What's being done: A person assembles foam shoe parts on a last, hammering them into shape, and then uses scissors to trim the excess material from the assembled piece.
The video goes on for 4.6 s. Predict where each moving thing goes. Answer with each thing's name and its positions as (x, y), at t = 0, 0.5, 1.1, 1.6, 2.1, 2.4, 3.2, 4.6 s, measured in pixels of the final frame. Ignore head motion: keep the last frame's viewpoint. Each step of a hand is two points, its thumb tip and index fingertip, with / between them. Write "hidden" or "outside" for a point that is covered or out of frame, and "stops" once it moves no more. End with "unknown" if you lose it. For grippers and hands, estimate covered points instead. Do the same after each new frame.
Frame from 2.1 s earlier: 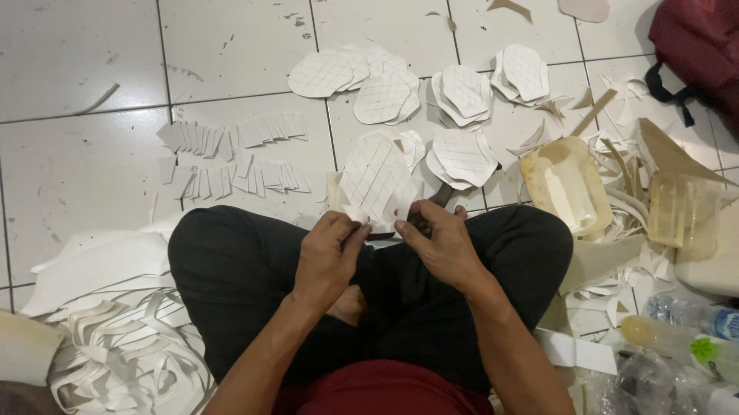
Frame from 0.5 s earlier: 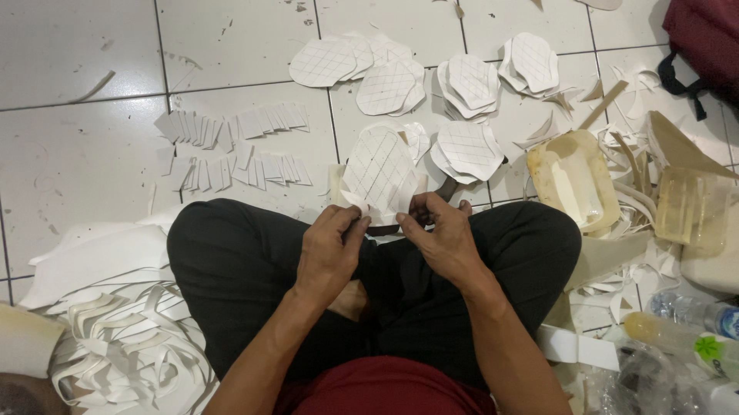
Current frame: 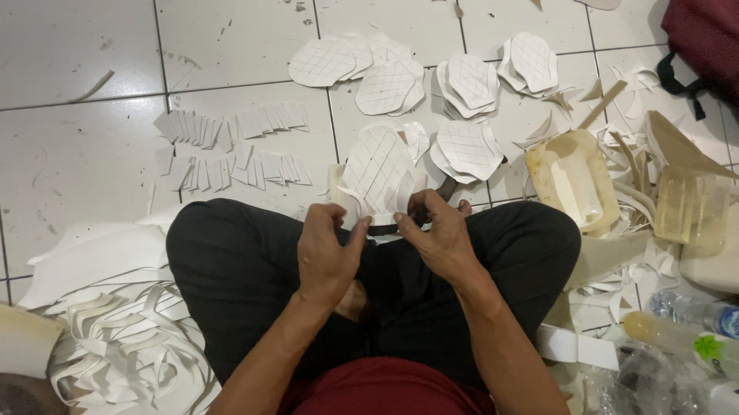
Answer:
left hand: (366, 218)/(346, 214) (386, 234)/(391, 222) (386, 237)/(391, 223) (385, 244)/(398, 218) (385, 243)/(398, 219) (386, 243)/(399, 219) (389, 244)/(397, 222) (360, 209)/(355, 210)
right hand: (399, 217)/(408, 213) (398, 218)/(407, 210) (399, 211)/(409, 205) (404, 196)/(415, 190) (402, 195)/(413, 192) (404, 193)/(419, 177) (400, 197)/(404, 193) (383, 231)/(373, 219)

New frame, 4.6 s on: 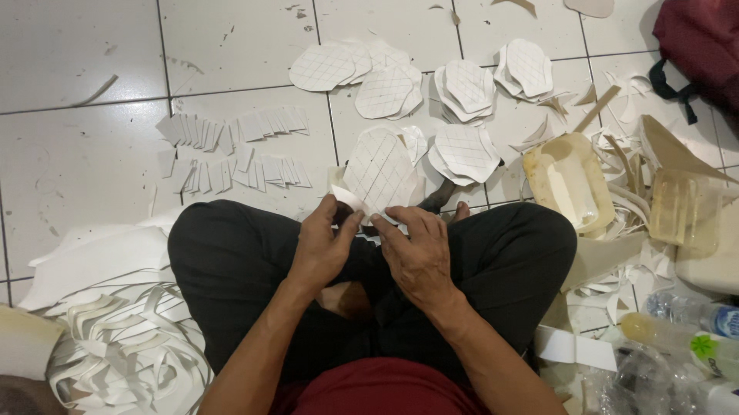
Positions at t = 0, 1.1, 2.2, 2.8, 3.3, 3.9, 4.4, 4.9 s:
white crosshatched foam panel: (380, 172) (380, 172) (380, 172) (378, 181) (372, 203) (355, 266) (347, 262) (337, 275)
white U-shaped foam strip: (374, 220) (378, 220) (378, 221) (377, 225) (375, 243) (383, 288) (375, 248) (414, 276)
left hand: (360, 208)/(356, 210) (348, 201)/(345, 195) (350, 197)/(342, 189) (345, 201)/(338, 190) (347, 227)/(341, 202) (353, 266)/(349, 273) (356, 276)/(356, 263) (331, 280)/(339, 279)
right hand: (383, 230)/(374, 217) (376, 235)/(364, 218) (376, 236)/(365, 217) (438, 200)/(432, 183) (410, 212)/(413, 195) (389, 265)/(394, 248) (367, 289)/(370, 278) (448, 246)/(440, 248)

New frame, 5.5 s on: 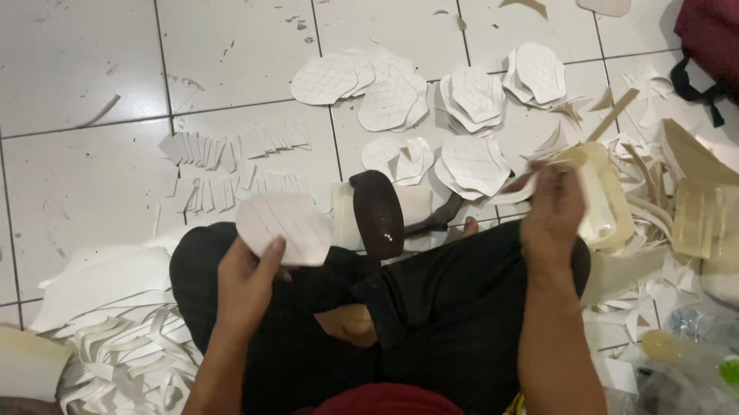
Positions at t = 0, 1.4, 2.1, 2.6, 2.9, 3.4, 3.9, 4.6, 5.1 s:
white crosshatched foam panel: (284, 228) (347, 118) stops
white U-shaped foam strip: (512, 197) (420, 210) (418, 223) (418, 219) (419, 212) (421, 213) (415, 211) (418, 208) (425, 211)
left hand: (280, 240)/(280, 232) (394, 211)/(395, 193) (398, 210)/(402, 184) (395, 208)/(401, 182) (393, 200)/(403, 179) (398, 215)/(402, 205) (377, 235)/(369, 217) (378, 254)/(373, 229) (370, 240)/(370, 218)
right hand: (555, 164)/(539, 165) (455, 213)/(444, 178) (438, 200)/(429, 197) (449, 192)/(431, 193) (448, 184)/(432, 187) (438, 188)/(442, 179) (432, 190)/(442, 169) (430, 194)/(438, 174) (424, 202)/(433, 181)

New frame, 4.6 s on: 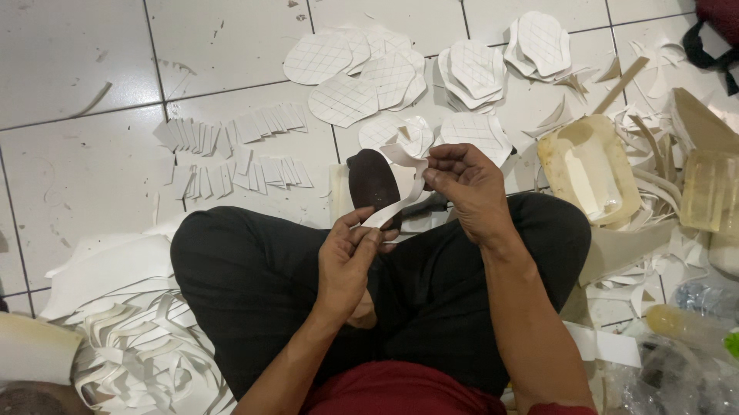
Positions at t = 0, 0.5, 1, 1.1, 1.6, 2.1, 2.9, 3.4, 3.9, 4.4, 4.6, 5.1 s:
white crosshatched foam panel: (343, 100) (343, 100) (343, 100) (343, 100) (350, 101) (309, 86) (372, 184) stops
white U-shaped foam strip: (416, 188) (423, 190) (447, 146) (443, 140) (433, 140) (439, 136) (459, 149) (447, 205) (389, 246) (389, 230) stops
left hand: (376, 236)/(371, 210) (367, 222)/(368, 199) (318, 117)/(311, 109) (322, 108)/(306, 97) (340, 120)/(318, 89) (300, 101)/(288, 89) (355, 195)/(324, 158) (362, 222)/(328, 190) (375, 250)/(373, 251) (367, 229)/(368, 234) stops
right hand: (428, 173)/(436, 152) (422, 182)/(431, 160) (469, 139)/(472, 137) (467, 137)/(471, 136) (455, 138)/(459, 134) (459, 134)/(461, 131) (471, 149)/(480, 146) (453, 206)/(466, 200) (408, 237)/(416, 235) (406, 225)/(412, 224) stops

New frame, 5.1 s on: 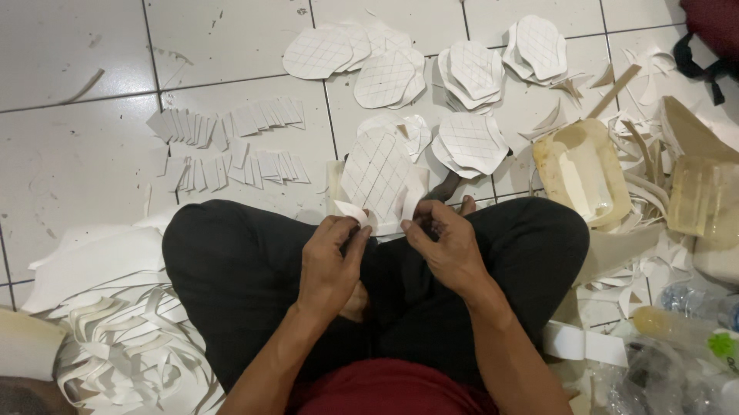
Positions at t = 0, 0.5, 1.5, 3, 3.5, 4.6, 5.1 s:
white U-shaped foam strip: (388, 228) (388, 237) (399, 302) (388, 254) (389, 231) (386, 229) (385, 226)
left hand: (369, 228)/(366, 228) (367, 238)/(370, 235) (364, 228)/(369, 212) (377, 261)/(375, 257) (373, 232)/(370, 232) (369, 226)/(366, 221) (369, 226)/(365, 220)
right hand: (407, 224)/(410, 219) (408, 232)/(409, 222) (406, 284)/(411, 285) (402, 248)/(402, 240) (404, 225)/(409, 225) (402, 225)/(410, 219) (402, 224)/(410, 217)

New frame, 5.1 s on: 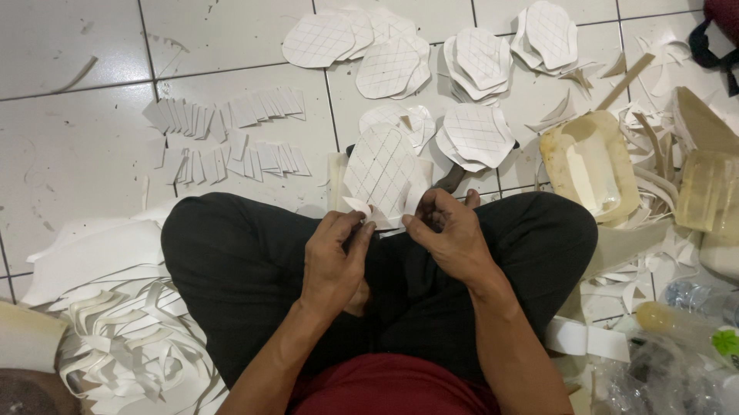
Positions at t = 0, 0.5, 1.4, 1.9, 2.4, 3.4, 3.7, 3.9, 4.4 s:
white crosshatched foam panel: (382, 174) (382, 174) (370, 170) stops
white U-shaped foam strip: (388, 224) (387, 223) (382, 226) (377, 219) (375, 217) (372, 217) (373, 214) (373, 214) (383, 218)
left hand: (372, 224)/(368, 217) (372, 225)/(364, 215) (382, 232)/(388, 221) (382, 230)/(387, 217) (380, 237)/(398, 215) (384, 244)/(393, 219) (384, 244)/(395, 217) (383, 244)/(395, 216) (375, 230)/(362, 211)
right hand: (406, 221)/(414, 214) (400, 219)/(411, 213) (392, 213)/(404, 203) (403, 205)/(409, 205) (405, 196)/(414, 184) (399, 186)/(410, 163) (400, 172)/(408, 178) (399, 170)/(406, 176) (399, 181)/(411, 181)

